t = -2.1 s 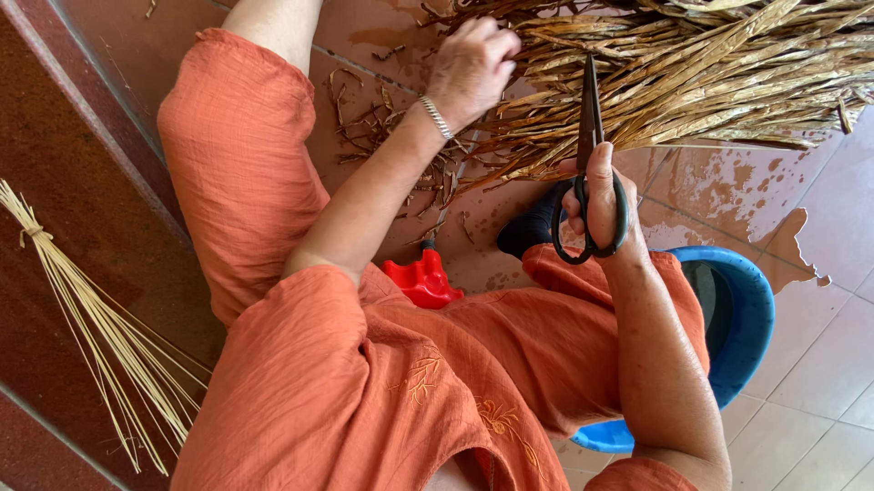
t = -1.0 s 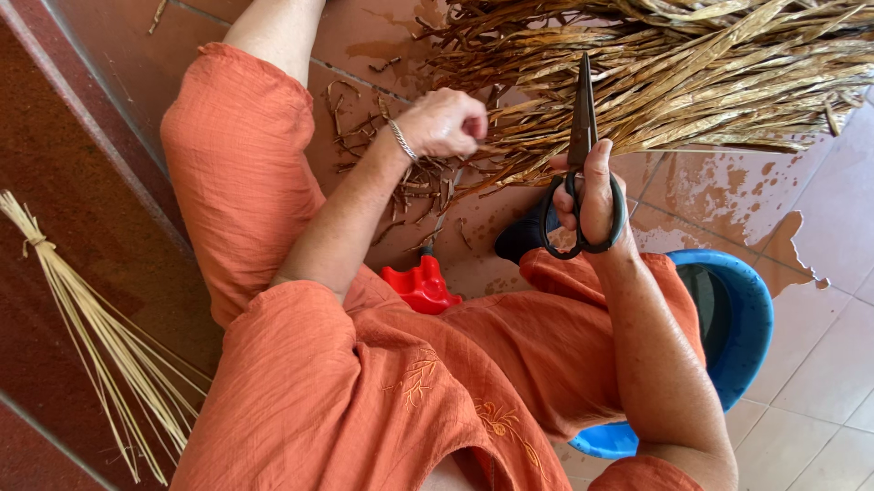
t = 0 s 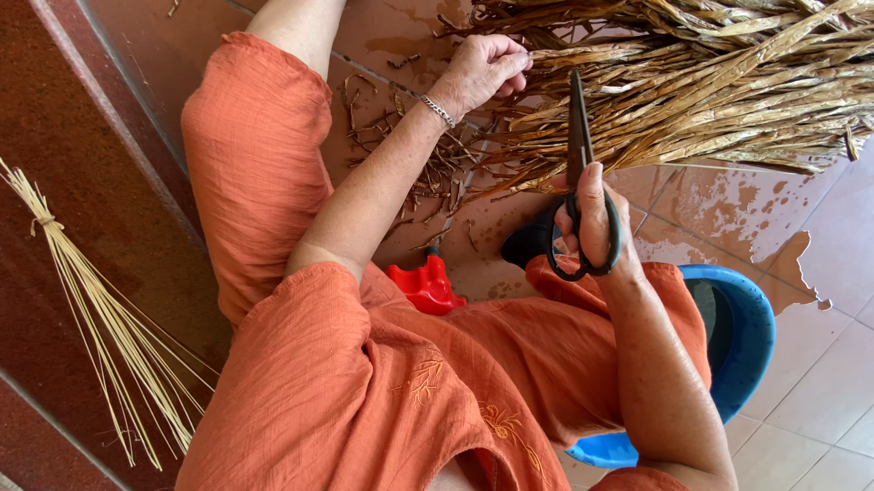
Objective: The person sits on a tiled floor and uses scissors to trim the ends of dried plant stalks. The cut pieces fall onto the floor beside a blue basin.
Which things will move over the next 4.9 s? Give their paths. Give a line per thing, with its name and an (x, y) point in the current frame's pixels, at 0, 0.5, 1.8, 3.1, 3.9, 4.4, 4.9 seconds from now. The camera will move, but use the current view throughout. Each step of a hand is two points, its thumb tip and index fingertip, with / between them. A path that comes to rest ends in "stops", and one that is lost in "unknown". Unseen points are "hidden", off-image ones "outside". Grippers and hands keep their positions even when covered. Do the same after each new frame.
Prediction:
large black scissors: (578, 172) (549, 161) (579, 166) (576, 163) (549, 172) (531, 160) (516, 164)
left hand: (527, 57)/(529, 62) (512, 91)/(509, 95) (543, 63)/(534, 67) (490, 73)/(487, 80) (484, 79)/(492, 63) (478, 107)/(481, 94) (470, 117)/(463, 105)
right hand: (597, 167)/(555, 188) (577, 145)/(530, 172) (600, 157)/(553, 179) (596, 151)/(552, 180) (573, 164)/(530, 185) (550, 148)/(515, 173) (523, 161)/(506, 190)

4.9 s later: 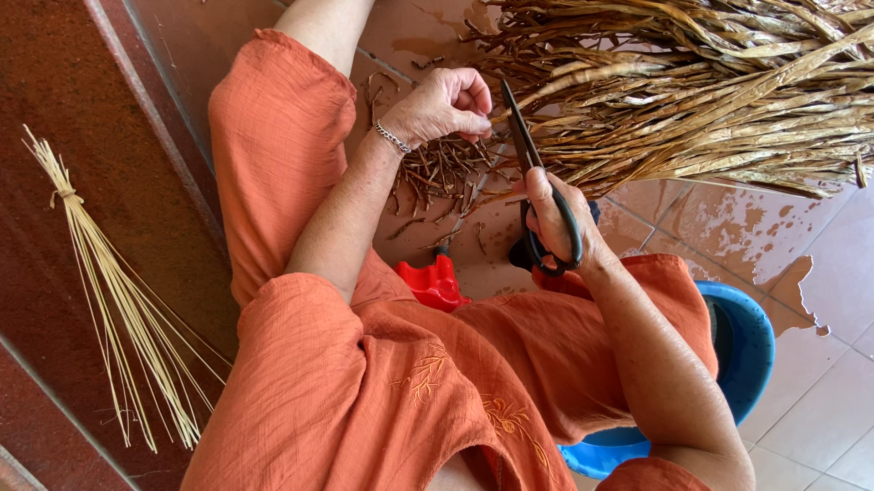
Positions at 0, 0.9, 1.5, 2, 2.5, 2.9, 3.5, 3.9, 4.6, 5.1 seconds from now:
large black scissors: (531, 169) (596, 189) (590, 187) (583, 189) (552, 180) (555, 176) (592, 196) (589, 198) (569, 198) (570, 187)
left hand: (489, 120)/(483, 108) (532, 94)/(534, 76) (574, 91)/(565, 92) (550, 78)/(549, 90) (523, 111)/(521, 117) (507, 130)/(501, 131) (554, 103)/(562, 104) (562, 66)/(578, 55) (534, 101)/(538, 100) (540, 127)/(537, 133)
right hand: (540, 165)/(519, 194) (619, 176)/(571, 204) (610, 179)/(567, 201) (608, 181)/(557, 197) (572, 173)/(533, 192) (567, 175)/(539, 197) (609, 184)/(568, 210) (602, 191)/(566, 214) (594, 192)/(549, 211) (589, 178)/(547, 202)

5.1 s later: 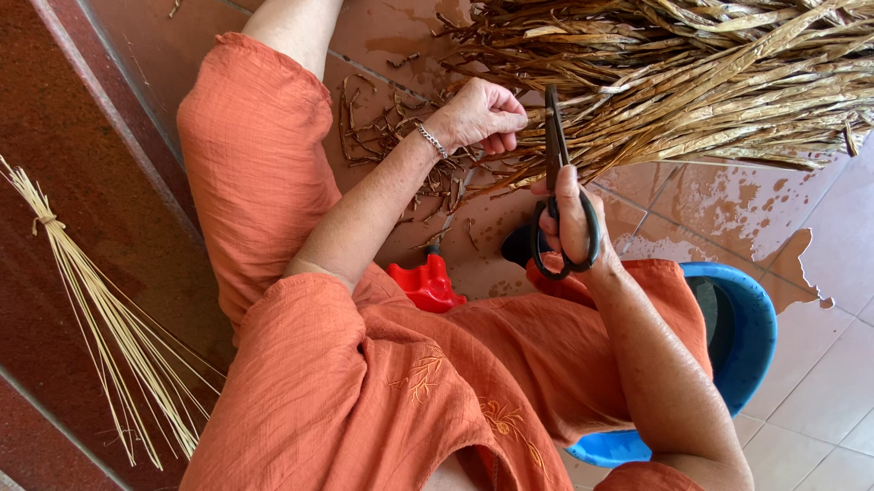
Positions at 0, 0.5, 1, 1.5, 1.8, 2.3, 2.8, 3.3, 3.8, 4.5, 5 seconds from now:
large black scissors: (556, 177) (567, 189) (558, 185) (558, 176) (558, 181) (564, 185) (537, 184) (528, 182) (540, 178) (547, 187) (527, 190)
left hand: (523, 118)/(520, 125) (509, 100)/(507, 104) (523, 104)/(523, 103) (529, 124)/(528, 126) (454, 167)/(457, 146) (489, 108)/(488, 84) (484, 108)/(484, 114) (487, 113)/(487, 123) (441, 131)/(429, 134) (486, 104)/(477, 109) (477, 113)/(478, 119)
right hand: (574, 166)/(535, 194) (583, 182)/(547, 208) (574, 186)/(541, 200) (575, 168)/(540, 195) (568, 172)/(541, 201) (568, 185)/(550, 210) (546, 183)/(529, 207) (531, 184)/(521, 205) (540, 181)/(533, 206) (564, 183)/(531, 207) (546, 183)/(515, 211)

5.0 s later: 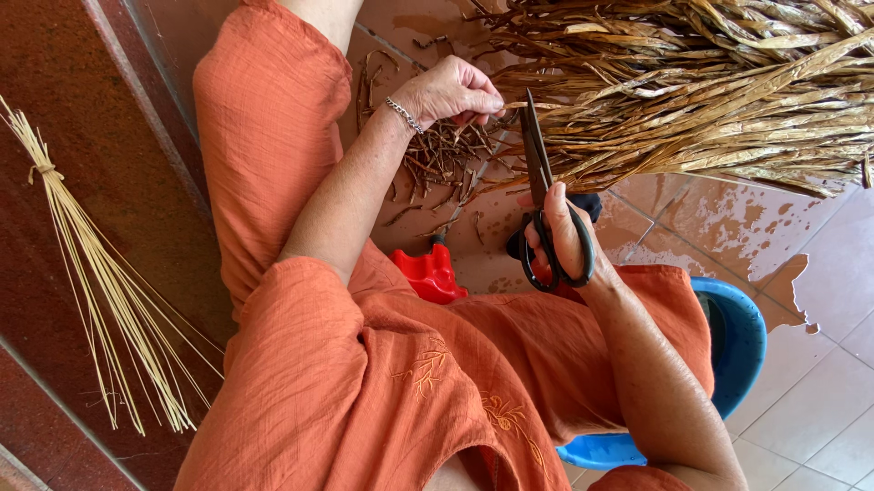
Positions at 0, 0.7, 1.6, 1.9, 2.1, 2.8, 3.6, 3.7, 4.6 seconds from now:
large black scissors: (541, 188) (558, 176) (568, 176) (554, 179) (542, 181) (579, 157) (563, 191) (555, 197) (535, 165)
left hand: (498, 105)/(497, 111) (500, 110)/(499, 116) (521, 55)/(518, 54) (511, 83)/(514, 78) (504, 88)/(507, 74) (510, 74)/(510, 81) (506, 92)/(504, 96) (503, 97)/(500, 98) (466, 118)/(466, 118)
right hand: (563, 183)/(526, 209) (580, 167)/(533, 195) (588, 170)/(543, 193) (579, 173)/(532, 195) (565, 171)/(521, 196) (600, 151)/(551, 175) (585, 189)/(536, 204) (574, 195)/(528, 212) (546, 165)/(511, 188)

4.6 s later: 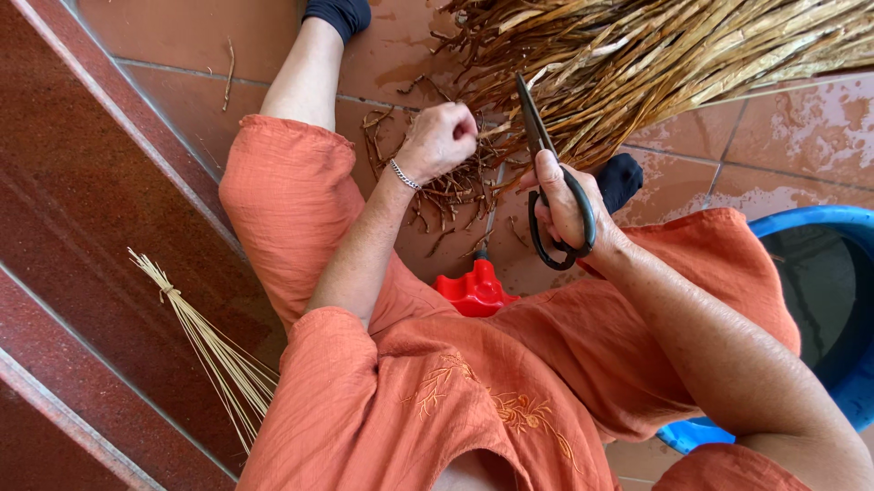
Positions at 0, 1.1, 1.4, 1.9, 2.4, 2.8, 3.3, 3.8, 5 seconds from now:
large black scissors: (541, 155) (626, 112) (624, 125) (649, 107) (631, 104) (602, 119) (574, 114) (644, 82) (665, 128)
left hand: (469, 135)/(469, 135) (520, 85)/(526, 92) (517, 11)/outside (517, 32)/(525, 22) (530, 26)/(535, 19) (479, 47)/(481, 56) (496, 74)/(499, 79) (493, 50)/(483, 59) (548, 73)/(538, 35)
right hand: (547, 152)/(529, 184) (595, 103)/(614, 130) (599, 145)/(635, 145) (624, 125)/(636, 122) (613, 109)/(614, 127) (618, 114)/(593, 142) (574, 113)/(562, 145) (643, 78)/(621, 110) (638, 143)/(663, 145)

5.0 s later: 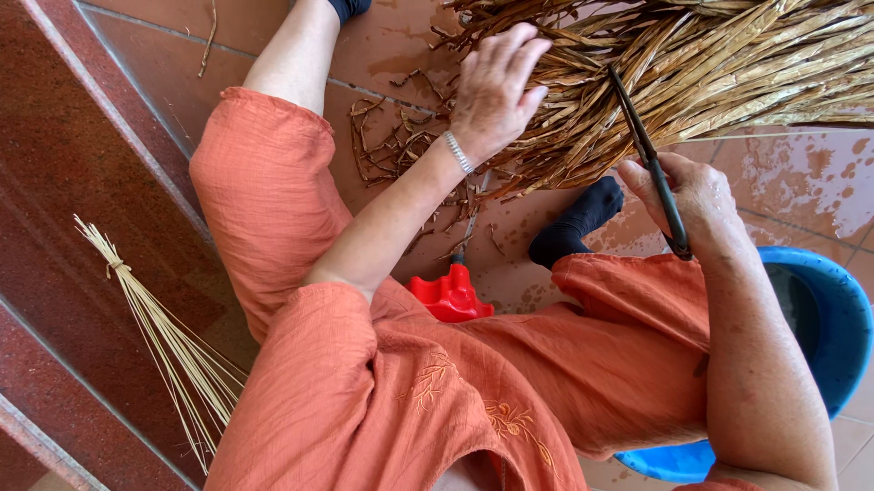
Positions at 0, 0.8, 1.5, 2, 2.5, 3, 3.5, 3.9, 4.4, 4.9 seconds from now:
large black scissors: (649, 157) (635, 157) (620, 146) (624, 157) (628, 161) (617, 171) (601, 177) (601, 163) (624, 171) (627, 173)
left hand: (543, 87)/(538, 48) (556, 82)/(555, 87) (565, 93)/(554, 99) (475, 87)/(472, 94) (562, 133)/(547, 116) (549, 94)/(542, 97) (543, 107)/(542, 111) (536, 116)/(533, 118) (509, 121)/(502, 125) (510, 143)/(506, 140)
right hand: (622, 168)/(644, 173) (626, 163)/(626, 189) (641, 129)/(597, 162) (638, 148)/(603, 180) (639, 155)/(607, 184) (635, 175)/(602, 193) (623, 173)/(587, 195) (609, 170)/(586, 192) (632, 169)/(607, 196) (644, 178)/(607, 189)

